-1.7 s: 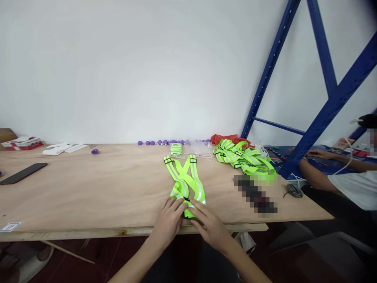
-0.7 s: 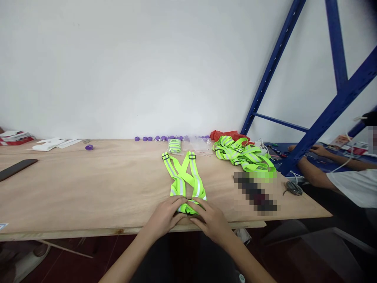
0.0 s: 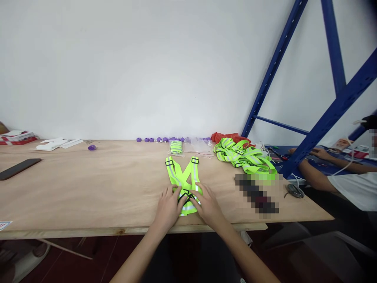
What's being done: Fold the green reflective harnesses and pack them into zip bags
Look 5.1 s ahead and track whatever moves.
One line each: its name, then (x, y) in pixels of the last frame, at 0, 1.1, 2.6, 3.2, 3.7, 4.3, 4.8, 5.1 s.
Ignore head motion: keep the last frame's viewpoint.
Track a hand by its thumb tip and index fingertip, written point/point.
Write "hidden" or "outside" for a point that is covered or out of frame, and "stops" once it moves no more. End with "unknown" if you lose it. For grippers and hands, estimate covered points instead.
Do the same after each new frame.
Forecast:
green reflective harness: (185, 189) (187, 190) (188, 195) (185, 199) (189, 202) (181, 202) (188, 193) (189, 201)
left hand: (185, 196)/(183, 191) (184, 183)/(180, 187) (179, 185)/(177, 174) (183, 213)/(195, 204) (188, 196)/(191, 188) (191, 185)/(189, 174) (180, 188)/(182, 180) (184, 189)/(188, 177)
right hand: (192, 197)/(189, 191) (190, 191)/(190, 192) (190, 196)/(197, 173) (194, 197)/(188, 196) (186, 219)/(188, 190) (185, 213)/(177, 196) (186, 200)/(182, 189) (188, 197)/(186, 199)

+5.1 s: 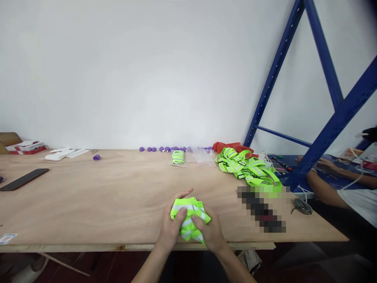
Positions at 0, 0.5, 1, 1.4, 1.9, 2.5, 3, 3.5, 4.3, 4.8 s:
green reflective harness: (190, 218) (184, 204) (196, 187) (219, 182) (247, 196) (226, 189) (215, 186) (212, 187) (213, 206) (215, 203)
clear zip bag: hidden hidden hidden hidden (202, 154) (207, 159) (206, 147) (214, 163) (202, 182) (205, 164)
left hand: (185, 205)/(189, 192) (182, 189)/(182, 191) (196, 171)/(197, 174) (208, 160)/(215, 158) (203, 157)/(201, 154) (209, 171)/(215, 166) (201, 163)/(196, 165) (204, 161)/(199, 157) (195, 187)/(200, 189) (203, 187)/(206, 185)
right hand: (189, 213)/(187, 215) (188, 190)/(187, 182) (193, 185)/(196, 174) (217, 176)/(217, 174) (248, 188)/(244, 190) (223, 181)/(221, 176) (215, 179)/(212, 179) (211, 181)/(210, 178) (211, 199)/(209, 197) (212, 193)/(211, 194)

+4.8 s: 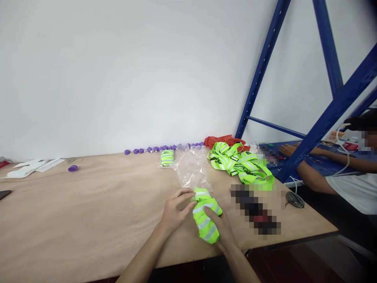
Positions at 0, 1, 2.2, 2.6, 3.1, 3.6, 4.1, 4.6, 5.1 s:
green reflective harness: (206, 215) (203, 216) (197, 217) (189, 209) (192, 198) (189, 197) (187, 197) (186, 192) (181, 192)
clear zip bag: (193, 171) (193, 172) (186, 178) (171, 183) (172, 171) (174, 164) (186, 162) (179, 176) (173, 182)
left hand: (192, 199)/(196, 196) (193, 198)/(195, 189) (202, 204)/(195, 195) (189, 198)/(189, 197) (193, 191)/(194, 188) (184, 179)/(187, 180) (191, 185)/(189, 180) (190, 194)/(190, 189) (187, 194)/(185, 188)
right hand: (203, 206)/(202, 204) (201, 211)/(201, 203) (196, 209)/(194, 214) (186, 201)/(192, 198) (194, 202)/(200, 192) (190, 203)/(197, 184) (187, 202)/(186, 194) (191, 197)/(192, 184) (186, 196)/(188, 186)

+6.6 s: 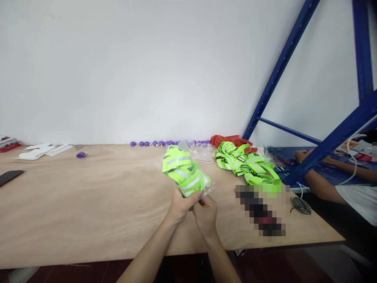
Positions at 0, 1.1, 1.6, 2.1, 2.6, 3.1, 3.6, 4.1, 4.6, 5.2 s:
green reflective harness: (186, 173) (184, 174) (185, 173) (184, 180) (189, 196) (176, 200) (176, 196) (178, 198) (178, 213) (172, 220)
clear zip bag: (186, 171) (185, 176) (186, 176) (185, 183) (189, 195) (176, 197) (176, 194) (177, 196) (178, 212) (172, 218)
left hand: (201, 191)/(197, 181) (199, 192)/(194, 176) (196, 189)/(192, 184) (191, 196)/(188, 184) (174, 193)/(179, 186) (178, 181)/(179, 184) (169, 174)/(168, 178) (171, 175)/(171, 179) (177, 187)/(176, 189) (176, 193)/(176, 197)
right hand: (191, 194)/(191, 204) (193, 190)/(190, 187) (200, 197)/(190, 190) (211, 208)/(209, 192) (202, 197)/(195, 193) (190, 176)/(188, 181) (188, 174)/(189, 178) (188, 177)/(189, 180) (182, 184)/(185, 189) (184, 193)/(179, 193)

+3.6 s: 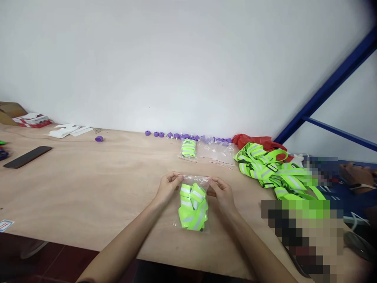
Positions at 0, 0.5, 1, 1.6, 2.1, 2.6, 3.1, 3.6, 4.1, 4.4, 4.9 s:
green reflective harness: (193, 207) (195, 209) (195, 228) (189, 239) (166, 137) (164, 144) (158, 151) stops
clear zip bag: (193, 204) (194, 205) (195, 225) (189, 236) (166, 137) (164, 145) (158, 152) stops
green reflective harness: hidden hidden hidden hidden (262, 162) (259, 154) (289, 93) (208, 142) (180, 180) (185, 191) (186, 201)
left hand: (185, 175)/(183, 179) (187, 178)/(186, 180) (193, 192)/(191, 194) (194, 204)/(192, 207) (162, 140)/(162, 139) (165, 153)/(168, 150) (243, 152)/(239, 127) (110, 147)/(101, 149) (139, 153)/(128, 158) (153, 157)/(148, 160) (176, 202)/(171, 195)
right hand: (208, 180)/(207, 182) (207, 182)/(206, 185) (199, 191)/(201, 196) (204, 206)/(196, 201) (275, 175)/(274, 167) (257, 144)/(257, 143) unknown

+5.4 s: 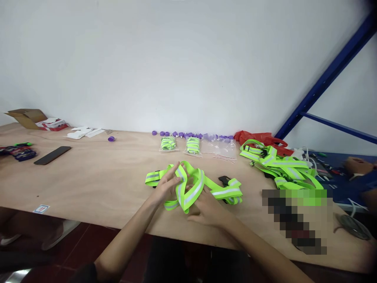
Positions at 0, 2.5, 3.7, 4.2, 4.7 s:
green reflective harness: (191, 187) (188, 175) (188, 172) (190, 173) (202, 175)
left hand: (183, 177)/(184, 160) (168, 160)/(165, 160) (148, 120)/(146, 122) (187, 189)/(187, 189) (169, 163)/(163, 158)

